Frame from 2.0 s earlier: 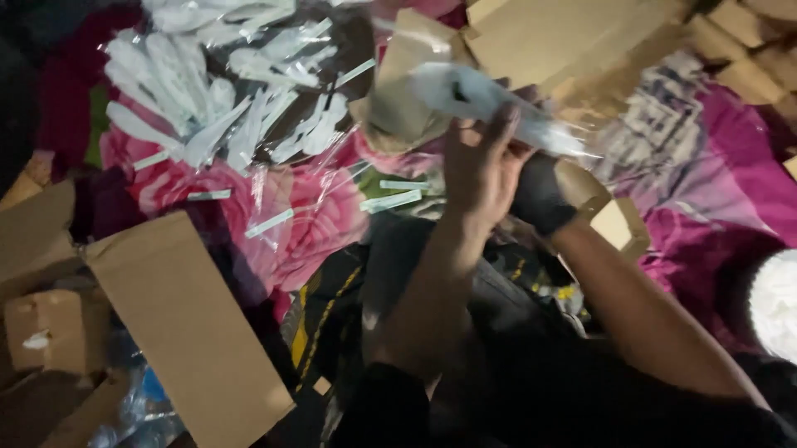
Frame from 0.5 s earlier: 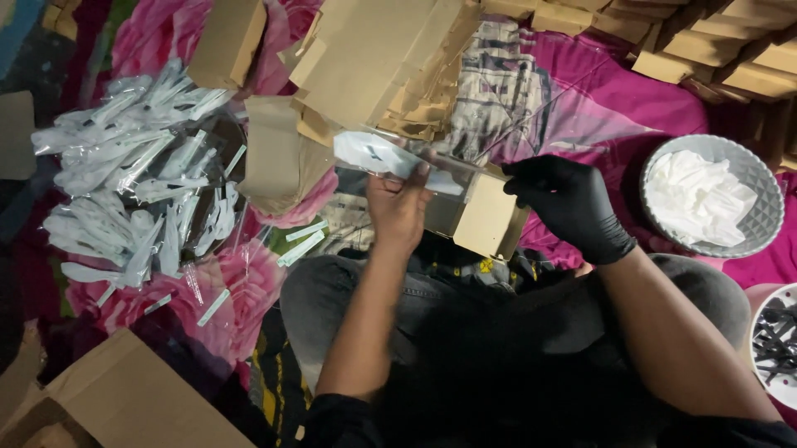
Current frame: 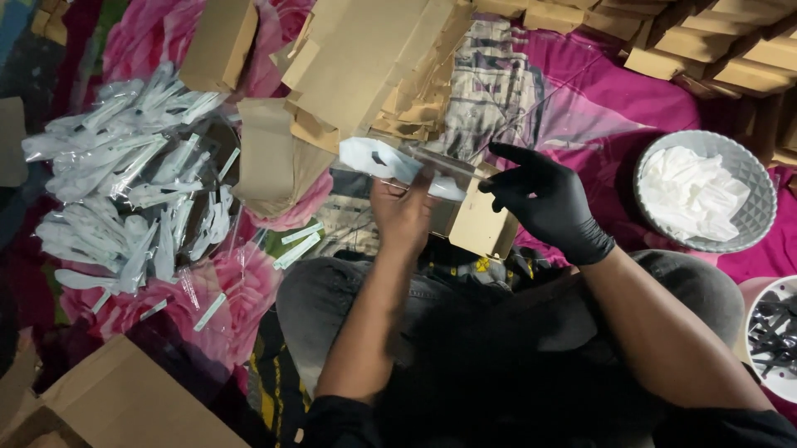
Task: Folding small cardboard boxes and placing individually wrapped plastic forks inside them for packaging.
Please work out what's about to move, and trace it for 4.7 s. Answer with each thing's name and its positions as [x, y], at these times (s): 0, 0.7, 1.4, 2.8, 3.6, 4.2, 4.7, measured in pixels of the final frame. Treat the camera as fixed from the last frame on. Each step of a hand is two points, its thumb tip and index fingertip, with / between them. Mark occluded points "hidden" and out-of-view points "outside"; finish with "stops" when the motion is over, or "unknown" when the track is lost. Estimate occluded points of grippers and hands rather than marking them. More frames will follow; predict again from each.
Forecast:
plastic-wrapped fork and napkin packet: [401, 168] [398, 168] [423, 175] [447, 168] [720, 329] [753, 364] [769, 356]
left hand: [424, 177]/[405, 165] [427, 173]/[405, 158] [454, 184]/[439, 170] [469, 169]/[458, 159] [743, 345]/[704, 320] [753, 344]/[727, 293] [691, 412]/[740, 427]
right hand: [493, 195]/[492, 149] [495, 189]/[495, 151] [485, 185]/[494, 143] [498, 210]/[495, 184] [746, 420]/[748, 414] [758, 434]/[757, 434] [739, 422]/[738, 413]

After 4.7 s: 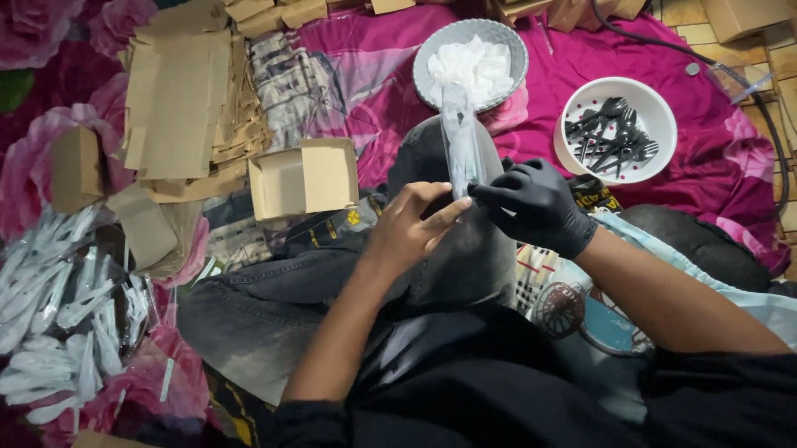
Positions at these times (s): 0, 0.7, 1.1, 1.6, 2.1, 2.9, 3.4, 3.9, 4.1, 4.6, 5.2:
plastic-wrapped fork and napkin packet: [461, 142] [459, 140] [458, 138] [456, 139] [461, 132] [459, 132] [459, 131] [460, 129] [454, 124] [252, 133] [268, 183]
left hand: [453, 216]/[467, 202] [456, 207]/[455, 202] [453, 203]/[445, 204] [449, 211]/[459, 210] [451, 202]/[459, 200] [454, 199]/[451, 196] [450, 195]/[442, 194] [450, 195]/[442, 187] [439, 188]/[435, 186] [270, 191]/[269, 190] [287, 213]/[286, 213]
right hand: [486, 202]/[478, 196] [477, 205]/[483, 200] [479, 196]/[487, 193] [488, 208]/[481, 205] [475, 207]/[479, 202] [478, 193]/[480, 191] [475, 189]/[489, 180] [478, 188]/[484, 178] [465, 180]/[470, 171] [288, 180]/[291, 181] [301, 199]/[305, 196]

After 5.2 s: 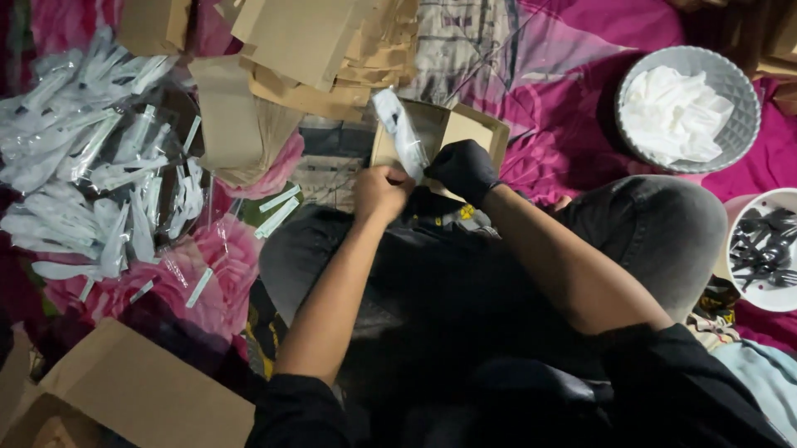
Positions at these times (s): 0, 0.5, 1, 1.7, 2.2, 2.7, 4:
left hand: [412, 180]/[406, 178] [416, 178]/[408, 175] [416, 178]/[414, 159] [407, 178]/[420, 166] [411, 166]/[419, 155] [404, 162]/[406, 164] [385, 162]/[375, 148]
right hand: [429, 169]/[432, 166] [431, 171]/[434, 170] [428, 171]/[434, 171] [436, 172]/[441, 167] [429, 164]/[439, 160] [430, 157]/[434, 156] [392, 149]/[384, 117]

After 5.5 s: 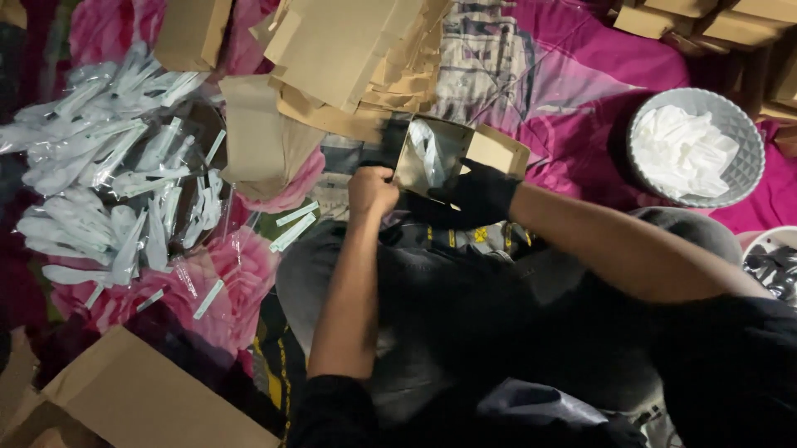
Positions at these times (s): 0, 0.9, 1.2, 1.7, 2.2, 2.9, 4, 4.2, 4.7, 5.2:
plastic-wrapped fork and napkin packet: [428, 153] [421, 167] [430, 156] [475, 137] outside outside hidden hidden hidden hidden
small brown cardboard box with hinged lid: [461, 164] [460, 168] [460, 169] [507, 157] [790, 304] outside [762, 313] [765, 316] [788, 330] [788, 349]
left hand: [396, 182]/[393, 174] [396, 178]/[402, 177] [406, 180]/[391, 173] [423, 140]/[416, 152] [752, 180]/[724, 167] [729, 355]/[759, 353] [672, 320]/[673, 303] [723, 319]/[700, 277] [763, 339]/[751, 283] [740, 350]/[773, 286]
right hand: [440, 214]/[434, 191] [419, 184]/[408, 135] [458, 130]/[463, 104] [564, 136]/[559, 122] outside outside outside outside outside outside

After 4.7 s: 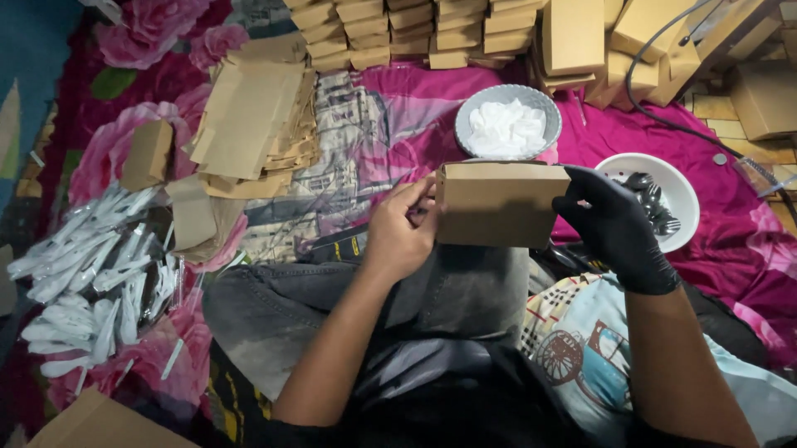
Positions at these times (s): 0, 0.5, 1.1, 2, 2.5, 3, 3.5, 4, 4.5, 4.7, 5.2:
small brown cardboard box with hinged lid: [501, 204] [497, 214] [495, 226] [502, 241] [504, 242] [493, 239] [490, 240] [496, 246] [505, 261] [497, 281] [495, 302]
left hand: [443, 204]/[435, 175] [439, 217]/[435, 169] [443, 208]/[443, 188] [451, 229]/[450, 214] [456, 238]/[450, 217] [444, 222]/[441, 202] [441, 219]/[440, 203] [447, 226]/[451, 213] [466, 242]/[476, 221] [489, 242]/[502, 232] [501, 265]/[499, 261]
right hand: [555, 202]/[556, 175] [552, 208]/[552, 168] [540, 203]/[544, 180] [550, 216]/[547, 190] [549, 219]/[547, 192] [538, 205]/[536, 178] [533, 219]/[535, 192] [536, 226]/[542, 203] [530, 226]/[530, 193] [509, 246]/[510, 203] [499, 267]/[492, 223]

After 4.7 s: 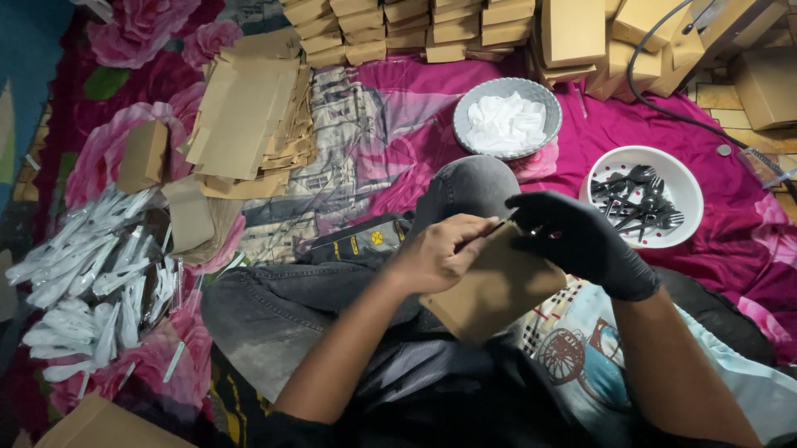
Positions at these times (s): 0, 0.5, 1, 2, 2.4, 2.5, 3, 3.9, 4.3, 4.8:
small brown cardboard box with hinged lid: [494, 280] [492, 302] [494, 310] [476, 294] [467, 281] [465, 271] [471, 253] stops
left hand: [485, 240]/[499, 230] [497, 264]/[496, 259] [494, 275]/[491, 257] [419, 297]/[422, 269] [396, 269]/[409, 251] [399, 263]/[403, 240] [403, 251]/[400, 228] [410, 246]/[412, 239] stops
right hand: [506, 244]/[506, 200] [496, 265]/[489, 220] [490, 267]/[481, 232] [498, 240]/[479, 230] [508, 209]/[492, 203] [521, 206]/[497, 202] [541, 199]/[508, 192] [538, 209]/[507, 196] [538, 218]/[506, 202] [539, 218]/[506, 202]

